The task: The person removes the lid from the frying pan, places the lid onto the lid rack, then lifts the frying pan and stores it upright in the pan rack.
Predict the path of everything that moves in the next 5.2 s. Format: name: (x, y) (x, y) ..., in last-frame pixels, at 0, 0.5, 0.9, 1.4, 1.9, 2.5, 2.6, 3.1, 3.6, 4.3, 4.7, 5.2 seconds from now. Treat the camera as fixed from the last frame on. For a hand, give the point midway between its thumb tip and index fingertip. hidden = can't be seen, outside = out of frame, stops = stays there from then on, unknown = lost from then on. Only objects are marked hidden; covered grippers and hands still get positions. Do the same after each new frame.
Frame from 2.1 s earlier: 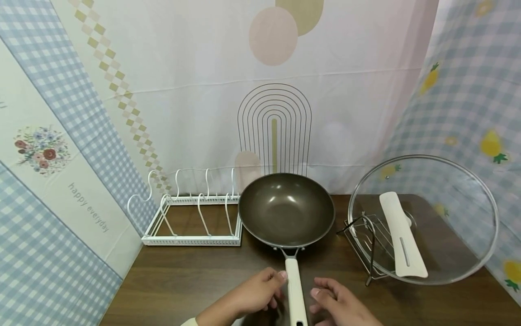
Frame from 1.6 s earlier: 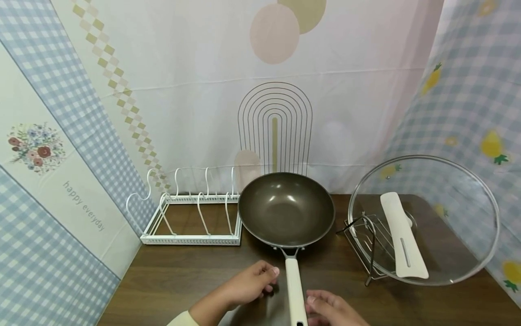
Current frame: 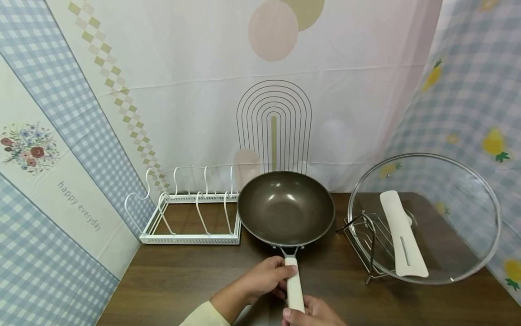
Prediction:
white frying pan with dark interior: (286, 212) (286, 212) (286, 212) (286, 212) (286, 212) (286, 212) (287, 212) (287, 212) (286, 207) (286, 203) stops

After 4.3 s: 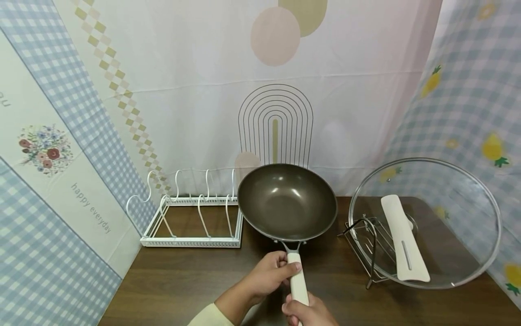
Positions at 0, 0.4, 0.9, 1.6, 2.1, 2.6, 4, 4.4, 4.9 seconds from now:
white frying pan with dark interior: (287, 206) (287, 204) (287, 202) (287, 200) (287, 198) (285, 198) (281, 193) (282, 191) (284, 189)
right hand: (287, 306) (288, 308) (288, 307) (288, 307) (289, 308) (291, 308) (298, 307) (301, 308) (306, 310)

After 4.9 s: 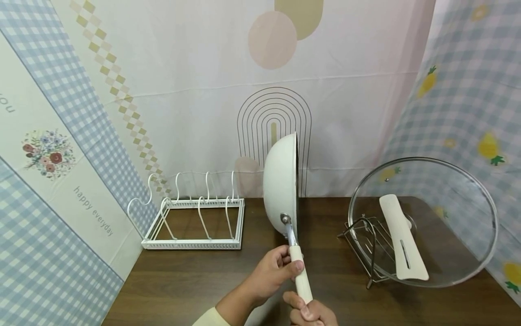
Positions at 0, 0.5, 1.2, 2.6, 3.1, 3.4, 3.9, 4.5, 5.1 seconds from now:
white frying pan with dark interior: (282, 189) (284, 187) (281, 187) (281, 188) (281, 189) (282, 187) (278, 184) (278, 182) (277, 180)
right hand: (305, 310) (306, 309) (295, 305) (284, 310) (287, 312) (289, 312) (289, 310) stops

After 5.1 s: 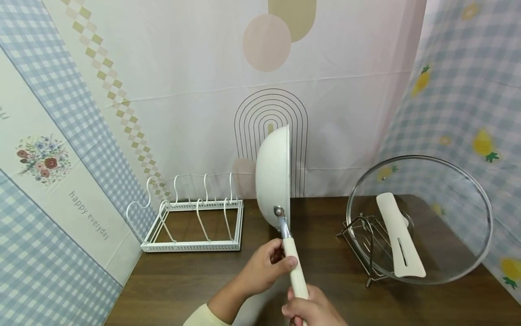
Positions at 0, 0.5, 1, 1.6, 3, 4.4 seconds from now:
white frying pan with dark interior: (274, 180) (273, 178) (271, 177) (269, 176) (264, 173) (261, 170)
left hand: (296, 258) (295, 256) (293, 256) (292, 254) (287, 250) (284, 247)
right hand: (288, 307) (288, 306) (287, 304) (286, 304) (280, 300) (278, 299)

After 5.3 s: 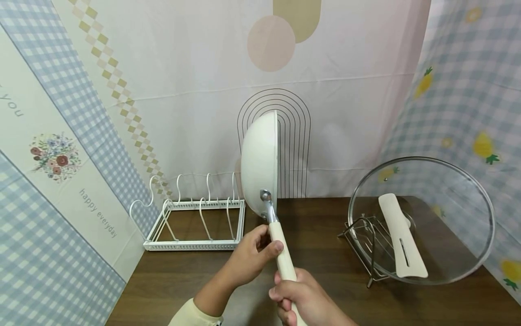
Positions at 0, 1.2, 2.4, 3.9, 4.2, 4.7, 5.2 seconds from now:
white frying pan with dark interior: (260, 167) (257, 163) (252, 161) (249, 159) (249, 158) stops
left hand: (283, 243) (280, 241) (275, 241) (273, 238) stops
right hand: (277, 293) (273, 291) (268, 290) (266, 287) stops

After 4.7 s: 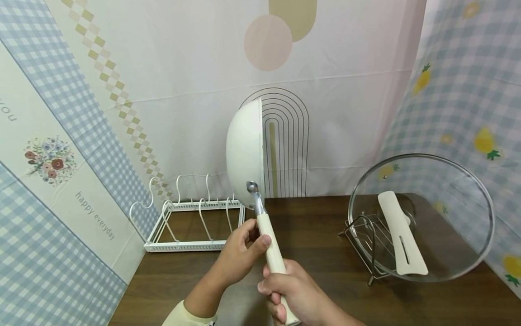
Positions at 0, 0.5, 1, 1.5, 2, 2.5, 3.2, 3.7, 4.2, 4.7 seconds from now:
white frying pan with dark interior: (247, 157) (245, 156) (242, 155) (240, 154) (239, 154) (237, 152) (235, 150) (234, 149) (232, 147) (234, 143)
left hand: (271, 237) (269, 237) (267, 237) (265, 235) (263, 234) (261, 233) (259, 232) (257, 232) (255, 231) (258, 225)
right hand: (266, 286) (264, 287) (262, 286) (260, 286) (257, 284) (255, 285) (252, 283) (251, 284) (249, 283) (255, 274)

